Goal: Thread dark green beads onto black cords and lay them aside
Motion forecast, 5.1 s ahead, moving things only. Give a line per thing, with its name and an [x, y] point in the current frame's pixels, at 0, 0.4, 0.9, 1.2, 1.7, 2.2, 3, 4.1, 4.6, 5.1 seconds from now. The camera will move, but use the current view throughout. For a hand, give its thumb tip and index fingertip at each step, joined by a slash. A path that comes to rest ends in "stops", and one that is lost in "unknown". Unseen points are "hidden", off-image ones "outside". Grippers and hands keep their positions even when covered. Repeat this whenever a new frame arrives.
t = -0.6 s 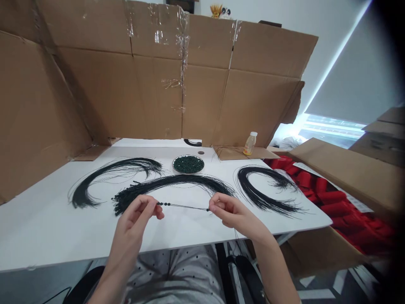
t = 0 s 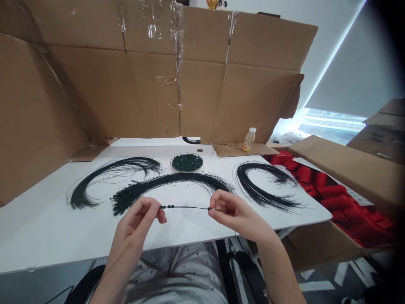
black cord strung with dark green beads: [182, 207] [182, 207] [183, 207] [182, 210] [183, 210] [187, 218] [187, 221] [188, 229] [187, 232] [189, 234]
left hand: [158, 202]/[158, 212] [159, 202]/[159, 212] [162, 203]/[161, 215] [162, 204]/[160, 217] [161, 205]/[161, 218] [172, 214]/[172, 227] [178, 219]/[178, 231] [172, 241]/[176, 237] [169, 249]/[171, 246] [178, 252]/[179, 246]
right hand: [207, 210]/[213, 213] [207, 212]/[210, 212] [207, 209]/[212, 220] [207, 208]/[210, 217] [207, 209]/[208, 213] [200, 221]/[200, 222] [193, 221]/[195, 224] [193, 222]/[202, 231] [189, 230]/[201, 233] [192, 230]/[203, 235]

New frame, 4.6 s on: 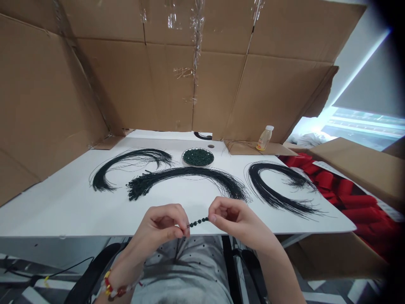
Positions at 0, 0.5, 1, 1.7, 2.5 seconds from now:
black cord strung with dark green beads: [199, 221] [201, 224] [201, 227] [203, 229] [186, 169]
left hand: [183, 234]/[184, 232] [191, 238]/[191, 233] [194, 234]/[194, 239] [202, 238]/[200, 234] [151, 172]/[149, 168]
right hand: [202, 220]/[212, 224] [204, 221]/[214, 227] [205, 223]/[212, 227] [209, 228]/[215, 232] [224, 172]/[226, 175]

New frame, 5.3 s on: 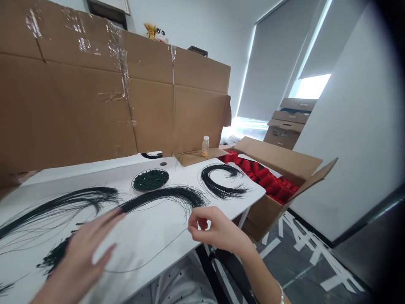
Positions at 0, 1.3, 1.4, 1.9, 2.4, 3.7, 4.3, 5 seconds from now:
thin black cord: [158, 252] [128, 275] [125, 277] [135, 269] [129, 276] [218, 213] [177, 237] [176, 241]
left hand: [115, 241]/[122, 220] [185, 233]/[185, 240] [186, 229]/[186, 235] [187, 215]/[186, 218] [183, 220]/[183, 223] [158, 217]/[165, 210] [173, 236]/[176, 239] [173, 241]/[174, 244]
right hand: [194, 234]/[194, 236] [225, 179]/[227, 181] [231, 181]/[234, 186] [190, 210]/[194, 212] [181, 218]/[182, 217] [258, 181]/[254, 183] [173, 247]/[180, 229] [172, 257]/[181, 234]

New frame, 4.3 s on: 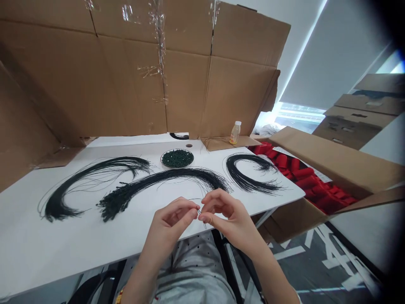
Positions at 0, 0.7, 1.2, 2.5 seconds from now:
left hand: [196, 211]/[199, 214] [196, 215]/[197, 218] [195, 216]/[195, 223] [190, 210]/[192, 216]
right hand: [196, 220]/[204, 206] [195, 229]/[205, 211] [192, 225]/[201, 212] [193, 212]/[197, 220]

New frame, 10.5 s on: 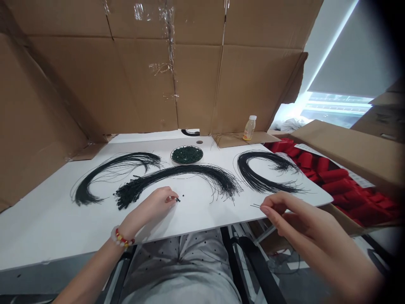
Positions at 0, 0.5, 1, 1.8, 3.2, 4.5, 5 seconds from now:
thin black cord: [260, 207] [255, 206] [232, 202] [198, 207] [204, 218] [202, 214] [202, 209]
dark green bead: [177, 199] [179, 200] [180, 200] [189, 205] [200, 213] [195, 212] [193, 208]
left hand: [175, 200]/[179, 202] [177, 200]/[181, 204] [179, 200]/[182, 205] [193, 204]/[193, 206] [201, 212]/[199, 216] [201, 211]/[197, 211] [189, 207]/[193, 208]
right hand: [264, 209]/[267, 215] [258, 206]/[261, 215] [235, 200]/[236, 210] [200, 213]/[206, 220] [207, 229]/[219, 235] [202, 216]/[206, 224] [200, 210]/[203, 219]

